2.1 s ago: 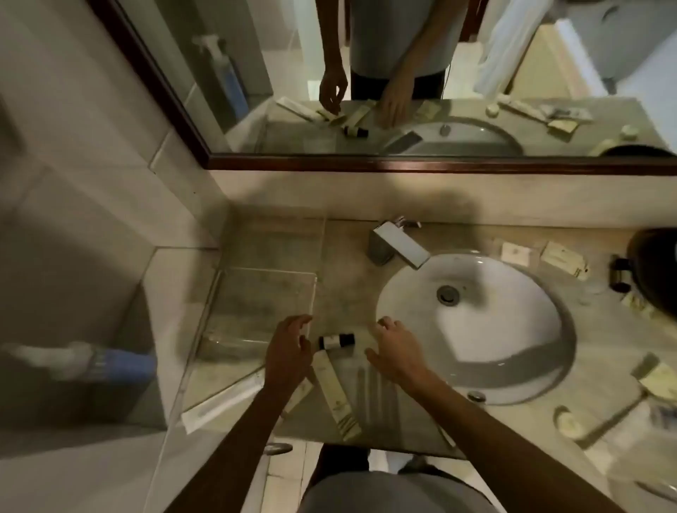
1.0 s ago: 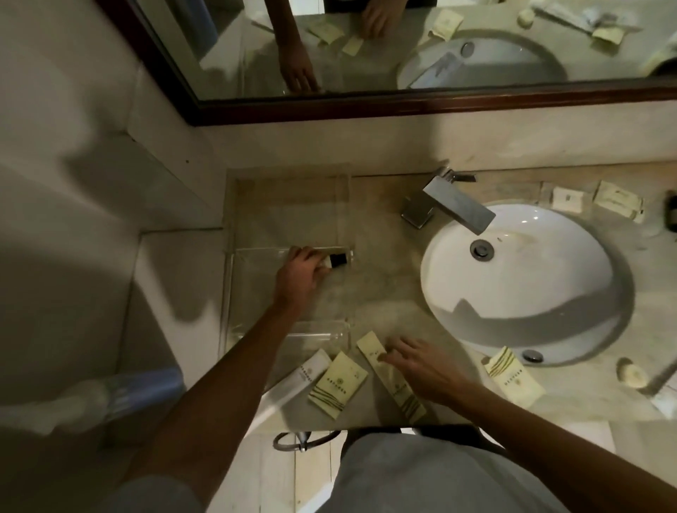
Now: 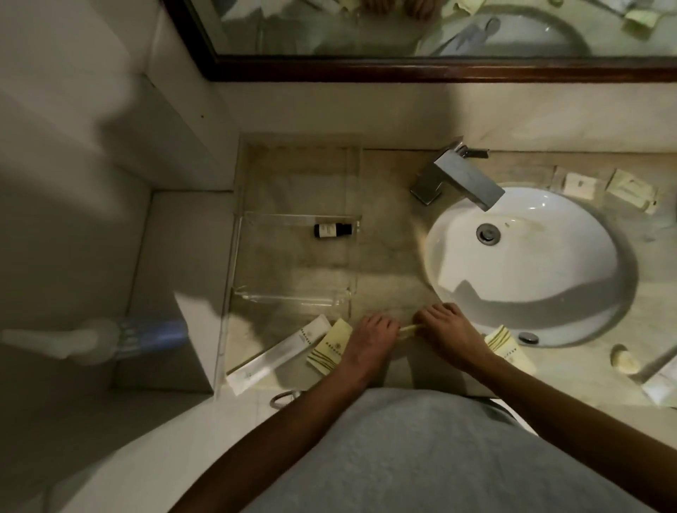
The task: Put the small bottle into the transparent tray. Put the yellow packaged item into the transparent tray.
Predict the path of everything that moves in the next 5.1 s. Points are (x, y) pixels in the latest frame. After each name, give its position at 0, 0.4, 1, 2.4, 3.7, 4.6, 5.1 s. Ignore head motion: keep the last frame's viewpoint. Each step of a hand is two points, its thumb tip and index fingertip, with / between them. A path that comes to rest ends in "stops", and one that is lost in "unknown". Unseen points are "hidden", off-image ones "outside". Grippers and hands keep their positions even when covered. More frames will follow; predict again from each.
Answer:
long yellow packet: (407, 331) (327, 286) (284, 278) (291, 277) stops
long yellow packet: outside outside outside outside (635, 270) (355, 243) (335, 248)
small round white soap: (625, 360) (625, 360) (625, 360) hidden (622, 347) (330, 276) (341, 277)
left hand: (394, 342)/(396, 326) (310, 297)/(320, 276) (256, 286)/(266, 273) (623, 368)/(636, 362) (625, 359)/(635, 344) (337, 288)/(330, 268) (334, 274)/(327, 268)
right hand: (418, 335)/(416, 326) (342, 286)/(341, 274) (360, 328)/(352, 307) outside outside (368, 245)/(381, 253) (341, 244)/(357, 242)

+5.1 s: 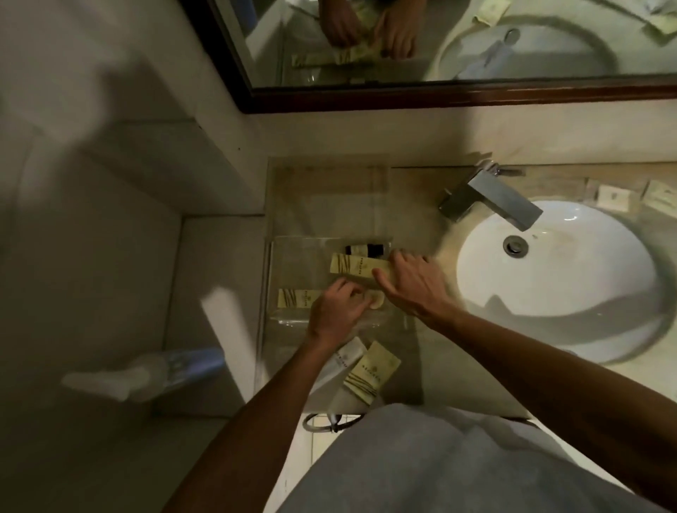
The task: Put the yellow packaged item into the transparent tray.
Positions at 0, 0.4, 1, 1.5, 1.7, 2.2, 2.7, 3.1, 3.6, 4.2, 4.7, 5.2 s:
long yellow packet: (365, 268) (316, 274) (324, 283) (332, 282) stops
yellow striped sachet: (371, 371) (371, 371) (371, 371) (374, 374) (379, 370) (328, 297) (310, 299) (311, 303) (311, 303) hidden hidden hidden
yellow striped sachet: (543, 364) (543, 364) (543, 364) (543, 364) (543, 364) (543, 364) (543, 364) (543, 371) (542, 379) (314, 303) (312, 302) (338, 307)
left hand: (369, 298)/(361, 291) (312, 319)/(313, 315) (308, 294)/(306, 271) (377, 393)/(362, 360) (382, 393)/(372, 357) (314, 316)/(314, 282) (299, 312)/(301, 286) (478, 361)/(496, 332) (514, 379)/(518, 358) (305, 301)/(295, 285) (300, 306)/(307, 282) (512, 282)/(543, 245)
right hand: (376, 269)/(391, 264) (331, 290)/(324, 262) (351, 294)/(336, 269) (389, 377)/(371, 344) (386, 368)/(382, 353) (339, 317)/(338, 278) (367, 323)/(360, 290) (516, 374)/(521, 339) (548, 385)/(545, 377) (380, 318)/(375, 297) (362, 314)/(355, 282) (561, 288)/(557, 267)

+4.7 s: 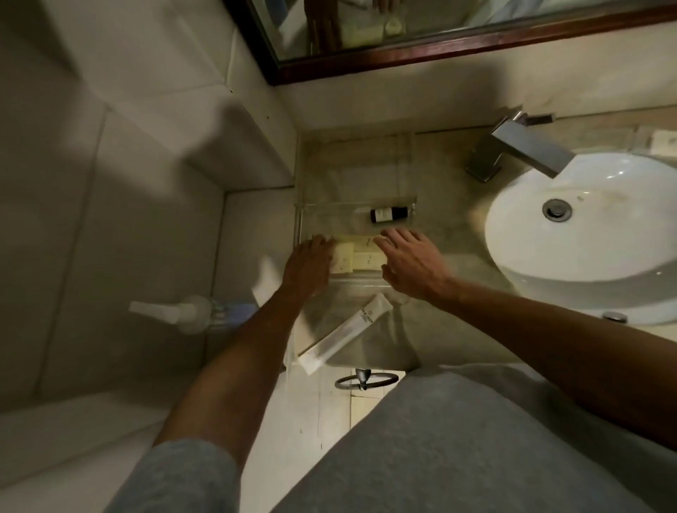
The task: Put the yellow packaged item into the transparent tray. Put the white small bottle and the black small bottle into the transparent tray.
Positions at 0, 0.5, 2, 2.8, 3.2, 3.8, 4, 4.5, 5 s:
yellow striped sachet: (336, 257) (357, 253) hidden hidden hidden hidden hidden hidden hidden
small white packet in clear wrap: (663, 143) (663, 143) (663, 143) outside outside outside outside outside outside
left hand: (327, 266)/(333, 244) (543, 231)/(576, 189) outside outside outside outside outside outside outside
right hand: (384, 268)/(377, 238) (599, 234)/(595, 213) outside outside outside outside outside outside outside

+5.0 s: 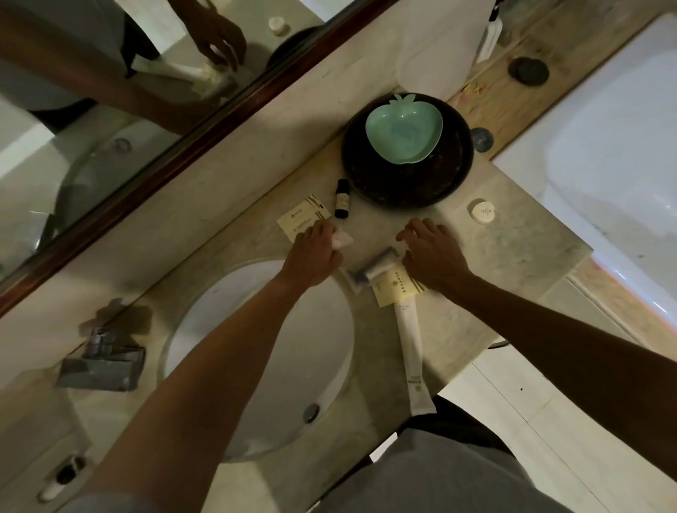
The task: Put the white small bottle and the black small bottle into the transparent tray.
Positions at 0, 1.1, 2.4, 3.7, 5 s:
clear packet with dark item: (373, 270) hidden hidden (360, 243) outside
small white packet in clear wrap: (338, 239) (389, 241) (355, 249) (373, 275) (373, 275)
small black bottle with white label: (343, 199) (343, 199) (343, 199) (333, 206) (92, 488)
yellow striped sachet: (397, 286) (397, 286) (400, 239) stops
left hand: (337, 253)/(331, 233) (394, 262)/(378, 202) (352, 270)/(339, 225) (361, 272)/(352, 238) outside
right hand: (407, 258)/(402, 238) (399, 242)/(398, 215) (404, 253)/(419, 221) (353, 210)/(338, 201) (91, 507)/(82, 488)

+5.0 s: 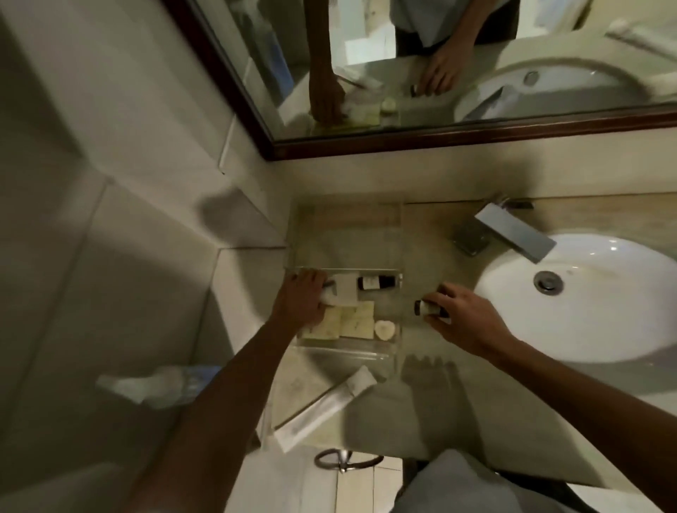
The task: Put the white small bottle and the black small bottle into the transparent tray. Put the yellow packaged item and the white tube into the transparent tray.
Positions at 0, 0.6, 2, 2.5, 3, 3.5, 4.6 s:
clear packet with dark item: (330, 288) (326, 287) (310, 284) stops
small white packet in clear wrap: outside outside outside outside outside outside (341, 306)
small black bottle with white label: (432, 308) (371, 295) stops
small round white soap: outside outside outside outside outside outside (376, 319)
left hand: (321, 308)/(321, 285) (312, 294)/(313, 287) (667, 331)/(667, 299) outside outside outside (341, 332)/(333, 295)
right hand: (429, 320)/(425, 301) (369, 306)/(368, 287) outside outside outside outside (384, 332)/(361, 312)

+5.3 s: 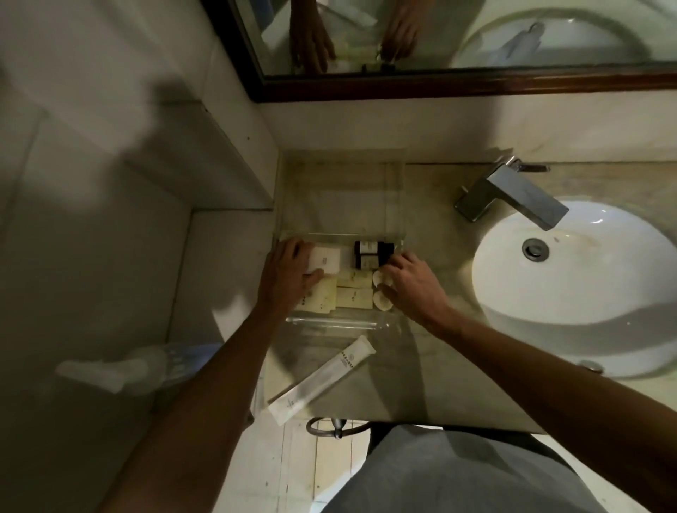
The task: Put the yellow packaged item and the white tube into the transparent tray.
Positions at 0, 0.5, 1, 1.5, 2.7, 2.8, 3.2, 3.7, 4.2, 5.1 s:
left hand: (322, 272)/(311, 247) (324, 267)/(310, 250) (327, 269)/(325, 249) (342, 299)/(316, 274) outside outside outside outside outside outside
right hand: (382, 289)/(379, 271) (385, 296)/(386, 275) (376, 309)/(374, 283) (403, 296)/(400, 268) outside outside outside outside outside outside

